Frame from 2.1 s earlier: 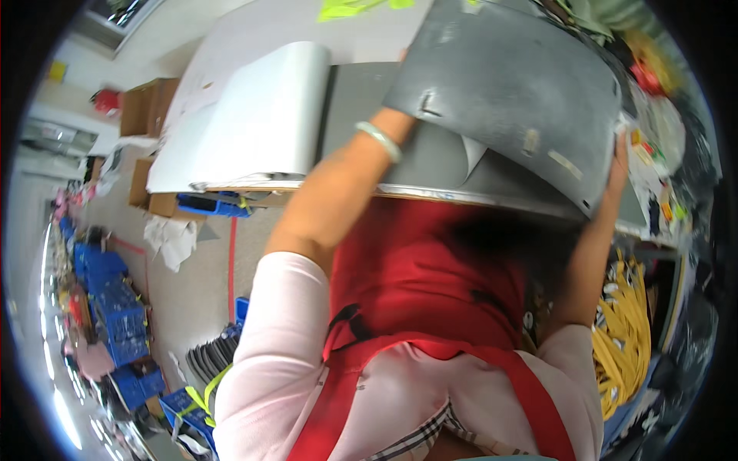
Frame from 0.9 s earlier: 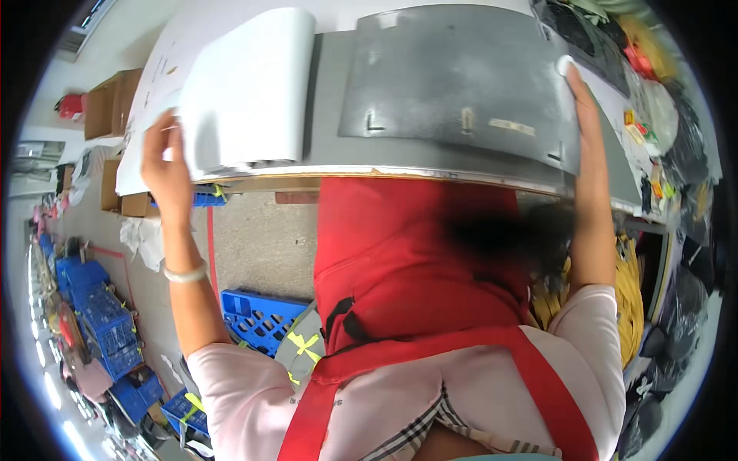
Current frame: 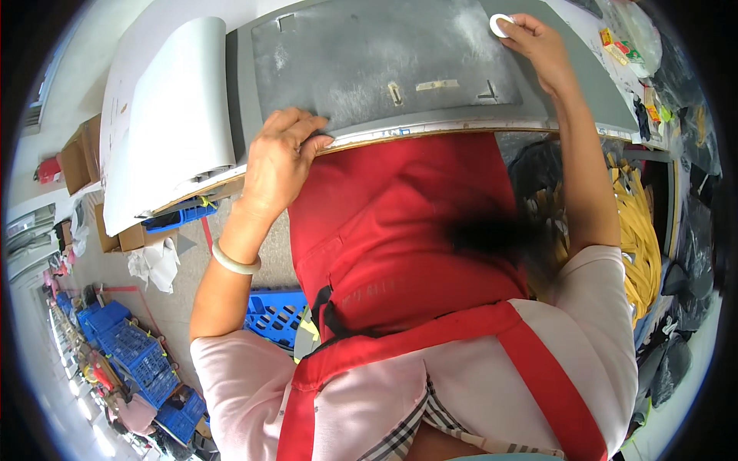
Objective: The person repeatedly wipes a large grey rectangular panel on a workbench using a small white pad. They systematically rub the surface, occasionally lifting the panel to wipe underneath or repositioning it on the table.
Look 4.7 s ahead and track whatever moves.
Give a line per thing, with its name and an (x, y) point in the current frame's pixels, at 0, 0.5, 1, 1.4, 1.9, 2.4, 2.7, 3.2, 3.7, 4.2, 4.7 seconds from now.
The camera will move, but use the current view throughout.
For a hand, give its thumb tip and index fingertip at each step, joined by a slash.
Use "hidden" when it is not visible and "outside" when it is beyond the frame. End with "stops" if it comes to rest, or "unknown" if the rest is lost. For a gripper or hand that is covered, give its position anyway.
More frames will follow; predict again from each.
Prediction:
small round white chalk pad: (500, 25) (507, 35) (508, 36) (504, 36) (507, 37) (500, 58) (492, 104) (498, 94) (478, 18) outside outside
left hand: (326, 140)/(320, 122) (327, 141)/(318, 126) (327, 138)/(319, 128) (324, 141)/(317, 128) (377, 99)/(375, 89) (412, 50)/(414, 44) (412, 49)/(416, 32) stops
right hand: (505, 23)/(500, 25) (512, 31)/(505, 35) (514, 33)/(507, 36) (505, 32)/(504, 39) (509, 35)/(504, 37) (502, 59)/(500, 59) (492, 103)/(496, 103) (496, 91)/(501, 86) (480, 18)/(481, 14) outside outside

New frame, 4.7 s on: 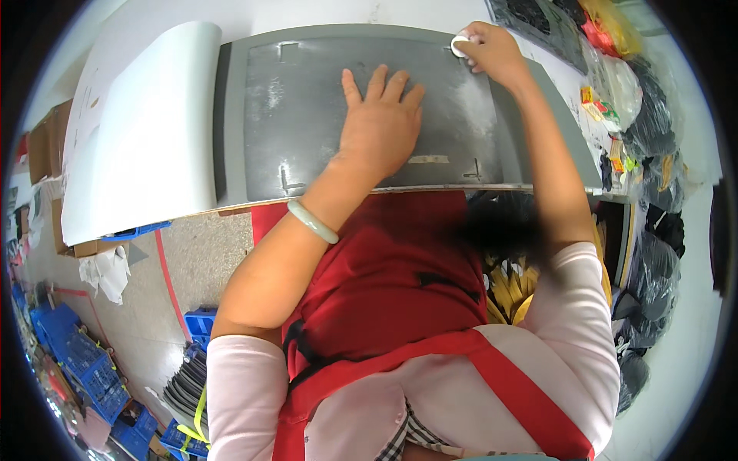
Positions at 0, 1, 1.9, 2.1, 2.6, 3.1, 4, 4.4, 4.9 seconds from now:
grey rectangular template panel: (374, 106) (374, 106) (374, 106) (374, 106) (374, 106) (374, 106) (395, 77) (439, 44) (436, 47)
small round white chalk pad: (460, 46) (302, 39) (298, 184) (291, 155) (299, 159) (492, 71) (519, 53) (528, 59) (536, 67)
grey fabric sheet with white backing: (510, 133) (510, 133) (510, 133) (510, 133) (510, 133) (510, 133) (510, 133) (510, 133) (399, 138)
left hand: (416, 110)/(417, 87) (427, 112)/(421, 81) (432, 114)/(425, 86) (428, 113)/(423, 84) (422, 104)/(420, 84) (416, 105)/(416, 83) (425, 188)/(442, 173) (377, 180)/(378, 158) (498, 172)/(506, 165)
right hand: (453, 42)/(458, 40) (300, 32)/(303, 32) (285, 161)/(296, 155) (296, 163)/(302, 153) (313, 144)/(315, 136) (488, 69)/(488, 72) (522, 55)/(506, 45) (586, 34)/(562, 17) (579, 42)/(543, 22)

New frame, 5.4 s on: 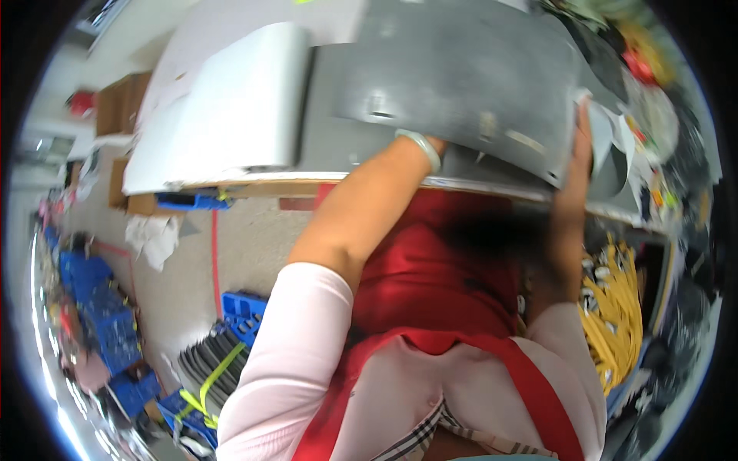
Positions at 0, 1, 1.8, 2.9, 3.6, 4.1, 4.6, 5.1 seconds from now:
grey rectangular template panel: (467, 75) (461, 87) (436, 109) (437, 118) stops
small round white chalk pad: (582, 99) (564, 83) (536, 112) (553, 133) (546, 135) stops
grey fabric sheet with white backing: (473, 164) (243, 114) (247, 99) stops
left hand: (488, 71)/(490, 70) (156, 155)/(137, 160) (363, 172)/(358, 152) (365, 167)/(362, 159) (339, 147)/(335, 117) (339, 148)/(333, 118) (340, 147)/(333, 116) (334, 155)/(340, 122)
right hand: (582, 102)/(559, 91) (562, 83)/(544, 80) (534, 111)/(533, 110) (555, 131)/(547, 130) (546, 134)/(542, 132) (544, 135)/(541, 131) (541, 138)/(541, 134) (551, 139)/(548, 135)

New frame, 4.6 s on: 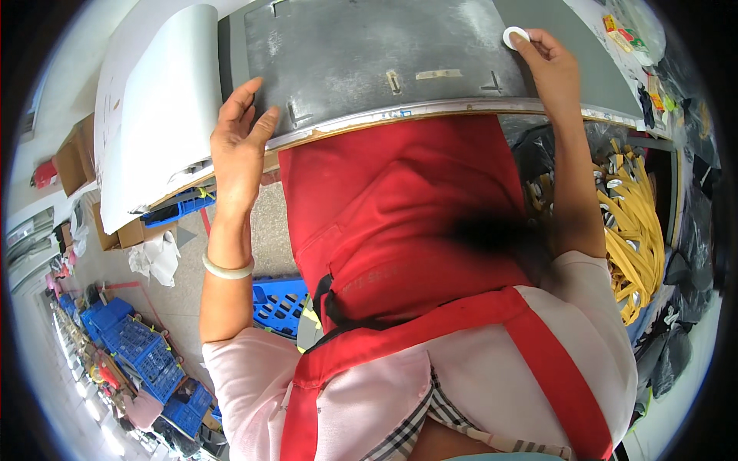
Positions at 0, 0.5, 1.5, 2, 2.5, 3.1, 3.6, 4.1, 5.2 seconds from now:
small round white chalk pad: (515, 38) (522, 38) (517, 42) (512, 41) (513, 41) (525, 45) (498, 79) (507, 76) outside
left hand: (274, 111)/(257, 82) (273, 121)/(266, 84) (270, 122)/(268, 88) (269, 121)/(269, 90) (271, 123)/(268, 91) (418, 47)/(421, 40) (418, 33)/(423, 14) (421, 32)/(424, 12) (426, 41)/(424, 20)
right hand: (513, 37)/(511, 34) (525, 38)/(520, 35) (514, 38)/(511, 38) (510, 40)/(509, 39) (510, 41)/(510, 41) (524, 43)/(521, 41) (499, 79)/(500, 76) (504, 78)/(508, 75) outside

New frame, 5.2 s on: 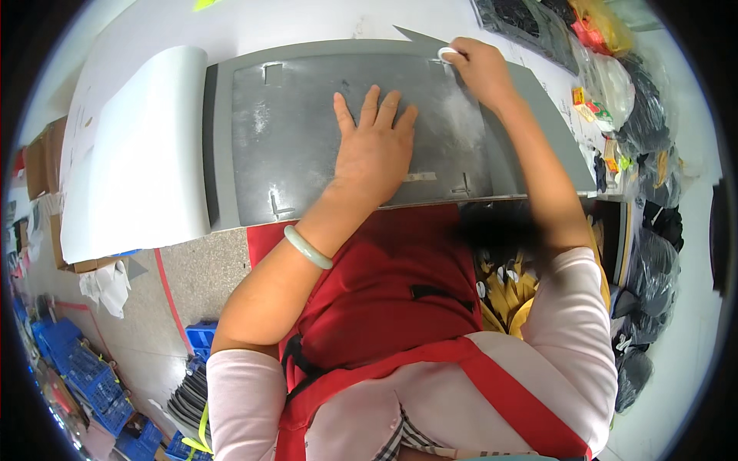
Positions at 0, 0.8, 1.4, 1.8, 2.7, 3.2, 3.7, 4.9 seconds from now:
grey rectangular template panel: (360, 129) (360, 129) (360, 129) (360, 129) (360, 129) (360, 129) (372, 122) (399, 68)
small round white chalk pad: (447, 54) (285, 52) (281, 53) (284, 82) (284, 194) (467, 82) (490, 82) (534, 57)
grey fabric sheet with white backing: (553, 138) (553, 138) (553, 138) (553, 138) (553, 138) (553, 138) (553, 138) (360, 159)
left hand: (407, 131)/(410, 108) (414, 135)/(411, 103) (422, 133)/(416, 96) (424, 135)/(421, 98) (417, 125)/(415, 108) (415, 128)/(416, 107) (405, 124)/(408, 103) (500, 177)/(507, 167)
right hand: (444, 53)/(450, 53) (284, 54)/(291, 50) (278, 53)/(286, 51) (279, 80)/(286, 79) (288, 189)/(299, 173) (458, 86)/(462, 83) (488, 82)/(483, 86) (543, 68)/(517, 51)

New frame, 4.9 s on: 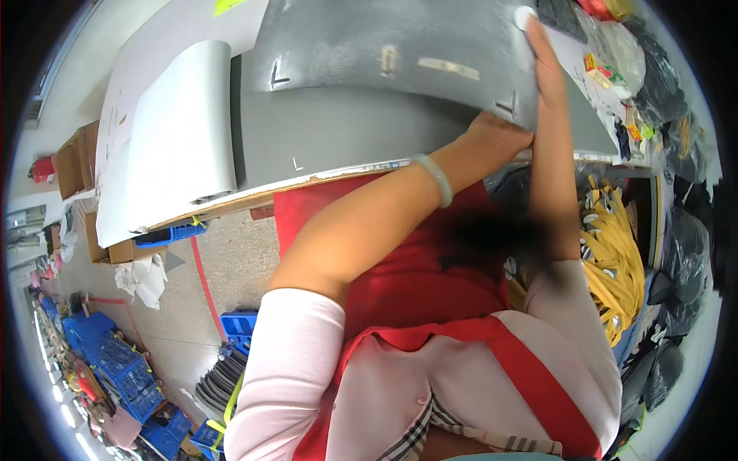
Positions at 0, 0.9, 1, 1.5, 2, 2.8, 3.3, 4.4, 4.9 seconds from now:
grey rectangular template panel: (401, 40) (438, 49) (411, 50) (396, 90) (400, 90) (408, 85) (404, 87) (394, 91) (392, 96)
small round white chalk pad: (525, 17) (555, 64) (522, 58) (483, 78) (477, 82) (506, 68) (500, 60) (500, 66) (496, 71)
grey fabric sheet with white backing: (381, 129) (187, 137) (159, 149) (173, 140) stops
triangular grey fabric scrap: (420, 15) (420, 15) (420, 15) (420, 15) (397, 18) (203, 226) (177, 281) stops
left hand: (516, 138)/(523, 128) (117, 199)/(124, 204) (109, 225)/(114, 231) (245, 36)/(251, 25) (458, 13)/(450, 13) (170, 339)/(173, 337) (273, 246)/(271, 242) (326, 174)/(317, 151) (322, 173)/(313, 155)
right hand: (534, 25)/(509, 15) (553, 66)/(535, 60) (529, 64)/(515, 57) (487, 78)/(484, 83) (478, 82)/(477, 87) (509, 69)/(504, 69) (504, 63)/(499, 61) (499, 66)/(498, 68) (494, 69)/(493, 72)

